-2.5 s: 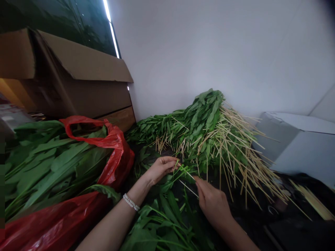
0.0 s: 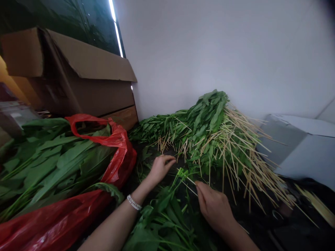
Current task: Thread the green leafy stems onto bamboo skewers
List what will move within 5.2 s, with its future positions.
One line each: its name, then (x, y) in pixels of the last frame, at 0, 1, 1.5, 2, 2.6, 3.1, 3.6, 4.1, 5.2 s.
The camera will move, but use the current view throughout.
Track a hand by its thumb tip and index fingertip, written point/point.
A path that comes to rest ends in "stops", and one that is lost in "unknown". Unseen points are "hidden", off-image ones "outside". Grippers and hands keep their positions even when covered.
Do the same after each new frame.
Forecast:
bamboo skewer with greens: (189, 179) (192, 176) (192, 176) (192, 177) (186, 186) (186, 185) (194, 175) stops
left hand: (177, 162)/(178, 162) (181, 164)/(181, 161) (182, 166)/(182, 164) (183, 168)/(183, 167) (180, 170)/(182, 168) (177, 168)/(179, 167) (182, 164)/(184, 161) stops
right hand: (200, 190)/(194, 187) (202, 186)/(196, 180) (201, 187)/(195, 180) (202, 187)/(195, 181) (196, 196)/(193, 201) (196, 194)/(191, 196) (203, 186)/(197, 180) stops

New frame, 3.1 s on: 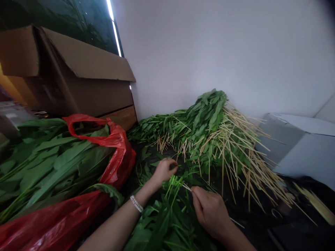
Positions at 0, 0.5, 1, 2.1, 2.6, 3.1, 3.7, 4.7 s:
bamboo skewer with greens: (185, 185) (193, 175) (193, 175) (191, 176) (190, 175) (190, 177) stops
bare bamboo skewer: (189, 190) (198, 195) (198, 195) (196, 194) (197, 194) (196, 195) (195, 194) (194, 193)
left hand: (177, 168)/(179, 166) (182, 164)/(183, 161) (182, 164)/(184, 162) (183, 166)/(183, 163) (181, 164)/(180, 166) (183, 168)/(182, 170) (180, 162)/(182, 166) (184, 174)/(185, 170)
right hand: (196, 194)/(191, 196) (203, 186)/(196, 180) (202, 186)/(196, 180) (201, 187)/(194, 181) (200, 187)/(194, 180) (201, 188)/(193, 182) (200, 188)/(193, 181) (198, 189)/(191, 181)

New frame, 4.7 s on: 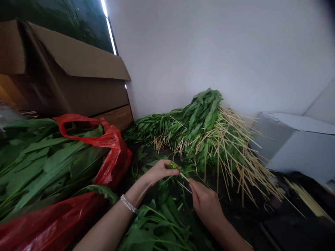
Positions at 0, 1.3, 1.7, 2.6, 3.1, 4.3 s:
short green stem piece: hidden hidden (166, 156) (172, 158) (173, 157) (174, 161)
left hand: (180, 173)/(181, 169) (169, 163)/(172, 161) (168, 158)/(166, 154) (174, 160)/(176, 156) (173, 159)/(174, 157) (175, 161)/(174, 160)
right hand: (194, 187)/(187, 180) (191, 188)/(185, 188) (192, 188)/(187, 186) (194, 186)/(189, 186) (196, 184)/(191, 181) (195, 185)/(189, 180)

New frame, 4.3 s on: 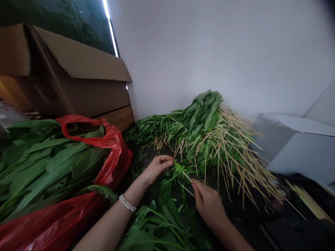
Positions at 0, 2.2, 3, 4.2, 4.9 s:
bamboo skewer with greens: (186, 176) (187, 143) hidden hidden hidden
bare bamboo skewer: (191, 194) (206, 214) stops
loose bunch of leafy stems: (158, 227) (158, 227) (158, 227) (141, 248) (153, 222)
left hand: (175, 162)/(175, 161) (172, 166)/(173, 166) (170, 165)/(172, 165) (169, 146)/(172, 148) (117, 175)/(125, 178)
right hand: (195, 186)/(189, 181) (204, 162)/(199, 164) unknown

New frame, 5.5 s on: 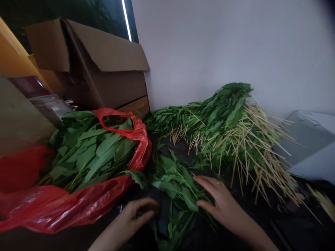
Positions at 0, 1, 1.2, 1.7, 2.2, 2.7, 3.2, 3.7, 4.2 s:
loose bunch of leafy stems: (179, 194) (202, 194) stops
long leafy green stem: hidden (189, 149) (179, 144) (192, 152) (196, 156) (197, 161) (199, 161) (197, 159) (202, 162)
left hand: (155, 212)/(159, 206) (171, 199)/(176, 201) (168, 180)/(173, 179) (182, 154)/(184, 152) (187, 158)/(189, 155) (190, 163)/(196, 163) (189, 162)/(191, 164) (172, 149)/(173, 153) (193, 164)/(198, 161)
right hand: (203, 196)/(196, 179) (220, 160)/(219, 162) (214, 153)/(213, 157) (217, 155)/(214, 156) (217, 157)/(213, 159) (219, 155)/(217, 154) (216, 158)/(214, 161) (221, 155)/(220, 157) (215, 160)/(213, 163)

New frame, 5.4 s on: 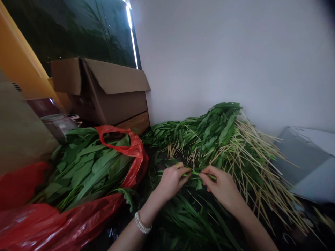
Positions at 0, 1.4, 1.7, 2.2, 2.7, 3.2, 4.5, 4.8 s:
long leafy green stem: (194, 174) (196, 177) (195, 179) (191, 164) (194, 181) (194, 186) (174, 150) (165, 147)
left hand: (189, 175)/(192, 172) (192, 177)/(194, 174) (190, 181)/(190, 179) (176, 153)/(180, 158) (195, 182)/(199, 178) (195, 187)/(195, 183) (181, 149)/(182, 152) (173, 145)/(174, 146)
right hand: (201, 174)/(202, 178) (207, 182)/(201, 180) (203, 183)/(201, 187) (209, 178)/(208, 190) (202, 182)/(201, 192) (200, 183)/(199, 193) (214, 181)/(213, 186) (200, 199)/(201, 201)

